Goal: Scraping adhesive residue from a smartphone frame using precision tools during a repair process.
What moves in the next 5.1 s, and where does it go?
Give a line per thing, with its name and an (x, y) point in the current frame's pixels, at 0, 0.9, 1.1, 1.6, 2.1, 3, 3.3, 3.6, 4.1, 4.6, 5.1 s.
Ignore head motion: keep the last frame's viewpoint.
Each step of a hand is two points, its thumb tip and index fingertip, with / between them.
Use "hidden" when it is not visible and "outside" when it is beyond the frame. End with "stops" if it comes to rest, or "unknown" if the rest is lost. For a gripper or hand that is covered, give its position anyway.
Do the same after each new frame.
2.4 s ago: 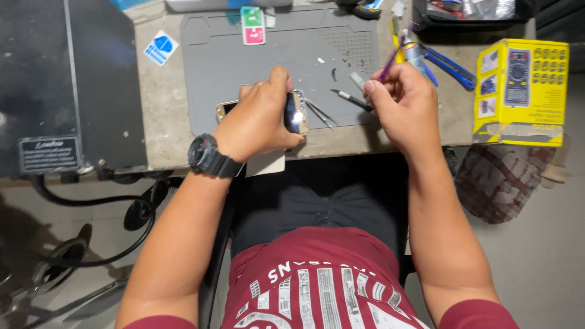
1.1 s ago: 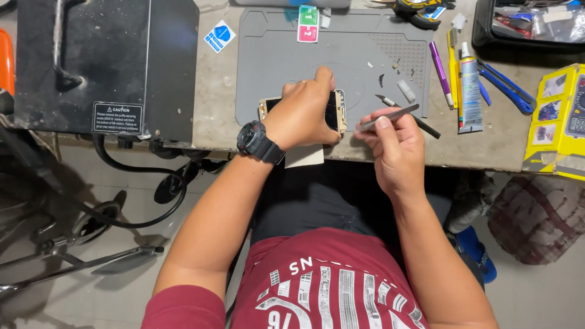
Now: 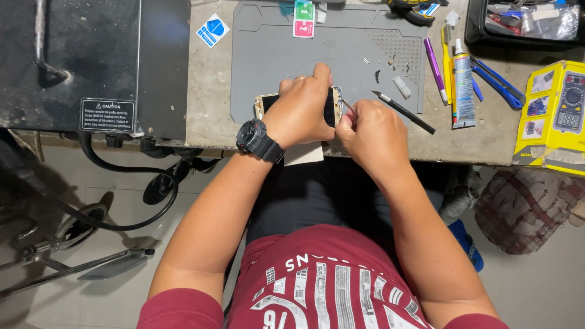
metal tweezers: (351, 109) (350, 115) (347, 117) (352, 113) (351, 109) (367, 111) (371, 111) (376, 111) (392, 110) (408, 116) (424, 116)
right hand: (346, 120)/(353, 125) (353, 120)/(355, 121) (353, 122)/(357, 122) (350, 122)/(356, 122) (345, 120)/(351, 126) (353, 124)/(351, 127) (358, 124)/(357, 126) (360, 122)/(360, 124) (373, 121)/(372, 122) (388, 127)/(387, 127) (402, 127)/(404, 126)

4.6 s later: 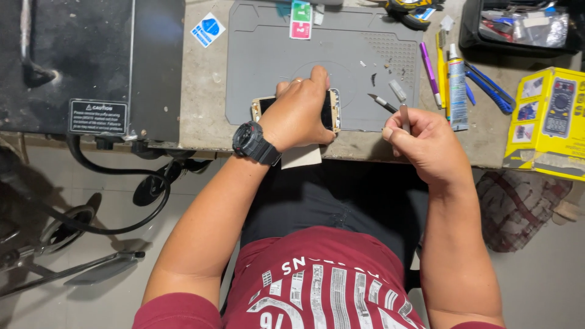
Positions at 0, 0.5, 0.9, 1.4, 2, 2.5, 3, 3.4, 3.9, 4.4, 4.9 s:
metal tweezers: (405, 121) (421, 121) (447, 113) hidden hidden hidden hidden hidden hidden (466, 155) (444, 147)
black precision craft knife: (395, 111) (395, 111) (395, 111) (395, 111) (394, 117) (379, 152) (372, 165) (368, 164) (430, 71) (413, 64) (413, 64)
right hand: (385, 132)/(385, 131) (399, 132)/(401, 131) (421, 122)/(425, 122) (406, 78)/(405, 79) (396, 103)/(394, 103) (408, 61)/(409, 60) (359, 163)/(363, 157) (358, 160)/(364, 159) (446, 60)/(452, 55) (456, 152)/(456, 145) (443, 152)/(444, 147)

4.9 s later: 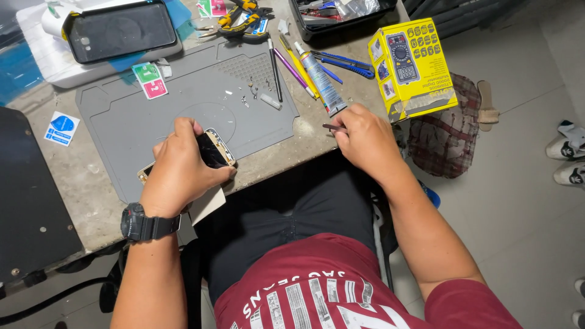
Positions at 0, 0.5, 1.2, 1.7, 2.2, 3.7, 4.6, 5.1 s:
metal tweezers: (336, 129) (334, 125) (323, 137) (320, 124) (326, 109) (258, 51) (251, 125) (243, 133)
left hand: (231, 174)/(200, 136) (230, 174)/(200, 135) (230, 175)/(201, 137) (231, 175)/(201, 137) (231, 174)/(200, 136) (226, 170)/(199, 135) (227, 171)/(202, 136) (221, 175)/(188, 140)
right hand: (337, 133)/(336, 128) (337, 130)/(339, 128) (338, 127)/(340, 133) (336, 124)/(340, 120) (340, 114)/(332, 111) (275, 57)/(275, 49) (257, 128)/(253, 117) (248, 131)/(242, 126)

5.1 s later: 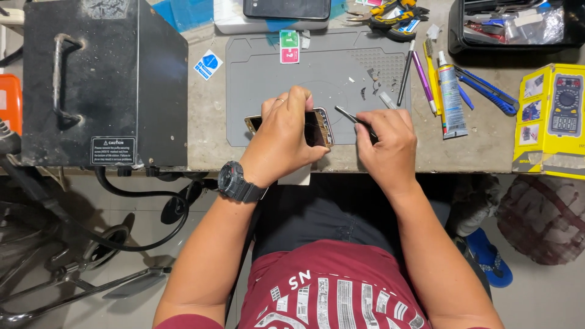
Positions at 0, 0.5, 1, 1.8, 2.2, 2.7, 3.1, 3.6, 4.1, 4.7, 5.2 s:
gold smartphone with black screen: (288, 133) (288, 96) (284, 100) (294, 102) (301, 99) (304, 96) (300, 101) (289, 120) (283, 122) stops
thin beige card: (294, 175) (315, 126) (327, 116) (338, 106) (345, 104) (349, 104) (346, 107) (319, 150) (311, 156) (310, 154) (308, 159)
metal tweezers: (356, 122) (372, 131) hidden hidden hidden hidden hidden (356, 120) (371, 101) (360, 121) (352, 123)
left hand: (319, 153)/(310, 111) (320, 85)/(263, 76) (292, 77)/(264, 73) (323, 115)/(271, 78) (324, 120)/(278, 74) (322, 121)/(284, 70) (316, 123)/(282, 73) (288, 150)/(295, 96) (304, 144)/(306, 105) (278, 138)/(298, 99) (276, 142)/(297, 102)
right hand: (360, 122)/(358, 116) (304, 137)/(325, 93) (316, 107)/(312, 103) (331, 95)/(327, 90) (339, 93)/(336, 87) (341, 89)/(340, 84) (338, 93)/(338, 85) (369, 125)/(369, 117) (374, 123)/(363, 113) (350, 130)/(356, 116) (343, 130)/(350, 121)

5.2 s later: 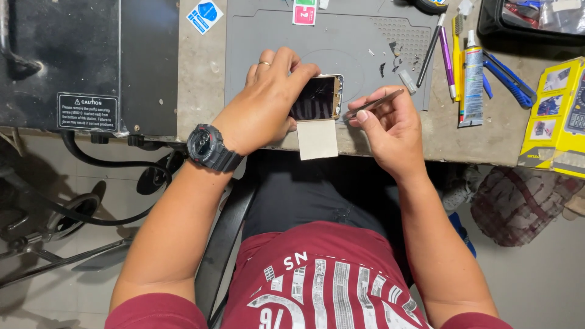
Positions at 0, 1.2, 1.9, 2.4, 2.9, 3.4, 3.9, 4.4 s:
metal tweezers: (373, 104) (359, 102) (365, 111) (362, 128) (366, 124) (371, 114) (369, 112) (379, 116)
left hand: (283, 118)/(313, 74) (284, 121)/(315, 79) (285, 120)/(319, 66) (288, 122)/(319, 65) stops
right hand: (361, 112)/(371, 102) (352, 107)/(351, 106) (354, 115)/(353, 113) (357, 125)/(350, 124) (357, 125)/(355, 123) (358, 119)/(353, 125) (353, 114)/(352, 117) (362, 118)/(360, 121)

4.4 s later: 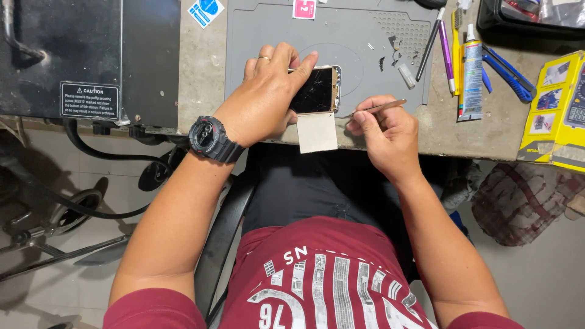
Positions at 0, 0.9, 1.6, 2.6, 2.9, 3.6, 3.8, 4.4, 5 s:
gold smartphone with black screen: (292, 90) (293, 90) (294, 93) (294, 93) (291, 89) (291, 91) (290, 92) (322, 75) (333, 85)
thin beige card: (317, 133) (317, 133) (317, 133) (317, 133) (317, 133) (325, 125) (328, 123) (353, 118) (353, 125)
metal tweezers: (377, 109) (432, 35) (459, 35) (441, 75) (396, 97) (391, 96) (405, 90) (398, 72) (409, 97)
left hand: (287, 116)/(314, 55) (287, 115)/(309, 59) (400, 47)/(402, 30) (389, 39)/(365, 38) (280, 116)/(289, 63) (288, 122)/(285, 64) (293, 119)/(284, 66) (317, 92)/(314, 51) (321, 91)/(325, 68)
right hand: (360, 111)/(358, 114) (423, 43)/(422, 33) (441, 40)/(453, 28) (423, 83)/(434, 93) (387, 95)/(386, 91) (385, 96)/(381, 93) (398, 87)/(389, 88) (376, 78)/(372, 66) (382, 96)/(382, 84)

